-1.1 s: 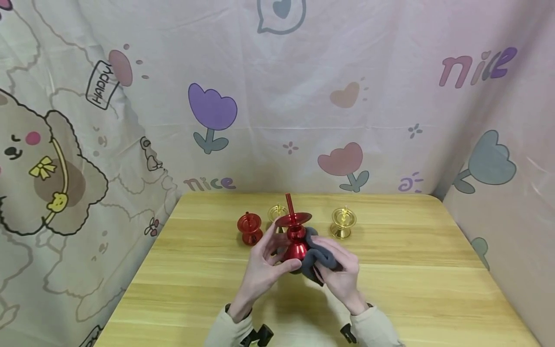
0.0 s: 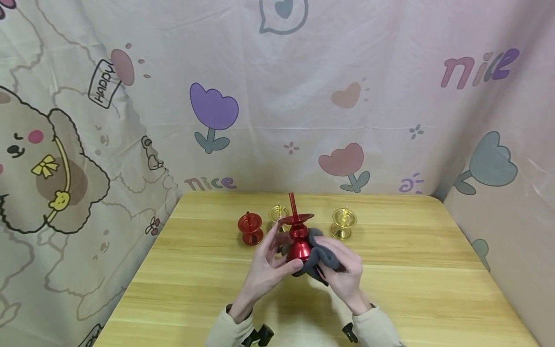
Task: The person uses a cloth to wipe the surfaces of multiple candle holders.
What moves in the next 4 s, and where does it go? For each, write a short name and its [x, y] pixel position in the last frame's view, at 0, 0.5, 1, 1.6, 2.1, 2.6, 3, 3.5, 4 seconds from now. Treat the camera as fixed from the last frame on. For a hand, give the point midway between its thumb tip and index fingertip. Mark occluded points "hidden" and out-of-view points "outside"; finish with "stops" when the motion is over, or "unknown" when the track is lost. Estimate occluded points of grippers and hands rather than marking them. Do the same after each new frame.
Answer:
gray and pink cloth: [320, 258] [320, 262] [318, 254] [321, 263] [319, 259] [323, 266] [326, 263] [326, 270] [334, 274]
right hand: [311, 251] [312, 250] [307, 255] [314, 250] [311, 255] [313, 252] [316, 252] [318, 258] [334, 259]

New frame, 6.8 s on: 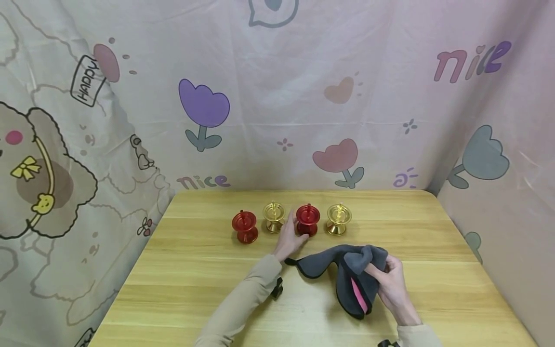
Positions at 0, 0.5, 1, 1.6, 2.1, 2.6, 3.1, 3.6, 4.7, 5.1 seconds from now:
gold candle holder: [273, 217] [273, 217] [273, 217] [274, 217] [277, 226] [291, 247] [300, 257] stops
gray and pink cloth: hidden [351, 272] [350, 273] [346, 273] [351, 269] [341, 265] [330, 261] [325, 260] [330, 258] [325, 260]
left hand: [295, 223] [275, 228] [267, 218] [269, 214] [274, 217] [293, 237] [306, 248] [306, 247] [313, 252] [309, 254]

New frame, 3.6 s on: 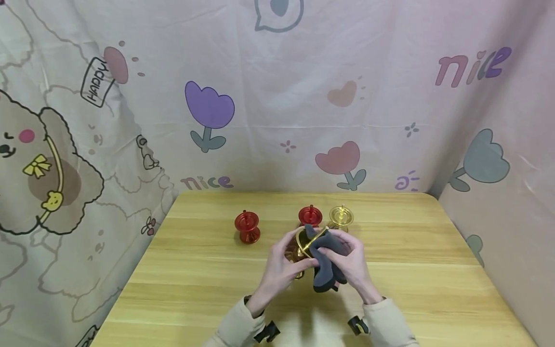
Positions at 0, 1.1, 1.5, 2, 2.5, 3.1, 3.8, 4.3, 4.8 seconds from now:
left hand: [309, 246] [316, 251] [312, 253] [316, 254] [318, 255] [309, 251] [308, 242] [308, 250] [308, 251]
right hand: [315, 244] [324, 243] [314, 252] [324, 247] [324, 248] [317, 259] [341, 246] [331, 251] [336, 247]

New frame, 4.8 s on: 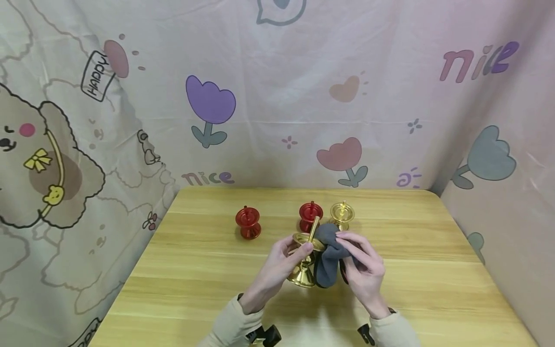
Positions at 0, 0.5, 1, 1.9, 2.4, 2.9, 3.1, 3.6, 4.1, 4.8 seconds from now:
gold candle holder: [305, 258] [308, 261] [307, 259] [316, 253] [314, 250] [312, 250] [310, 251] [310, 251] [311, 250] [310, 245]
gray and pink cloth: [330, 254] [330, 258] [325, 267] [334, 262] [332, 257] stops
right hand: [336, 244] [334, 249] [319, 260] [329, 247] [328, 243] [323, 242] stops

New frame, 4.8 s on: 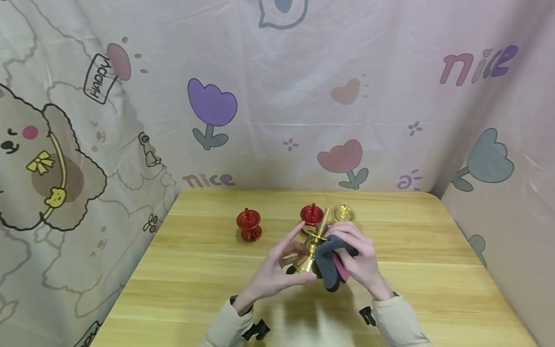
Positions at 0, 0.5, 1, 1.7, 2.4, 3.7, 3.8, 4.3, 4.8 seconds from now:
gray and pink cloth: [330, 259] [330, 259] [332, 259] [331, 260] [334, 251] [330, 245] [328, 250] [328, 253] [330, 259]

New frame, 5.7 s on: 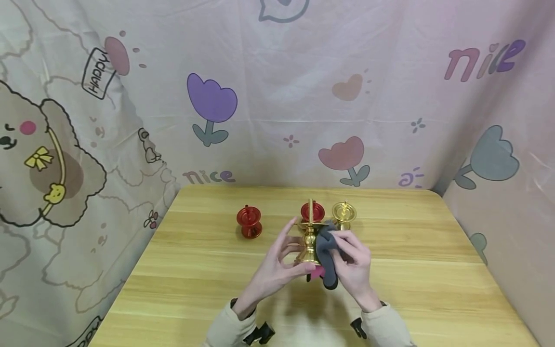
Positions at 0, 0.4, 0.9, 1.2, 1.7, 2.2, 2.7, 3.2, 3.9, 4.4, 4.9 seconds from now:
gold candle holder: [310, 239] [313, 240] [308, 239] [310, 239] [308, 239] [304, 241] [309, 242] [305, 248] [301, 241] [301, 235] [300, 234]
right hand: [323, 240] [324, 240] [321, 239] [323, 239] [322, 238] [317, 243] [321, 239] [319, 246] [313, 261] [312, 250] [312, 248]

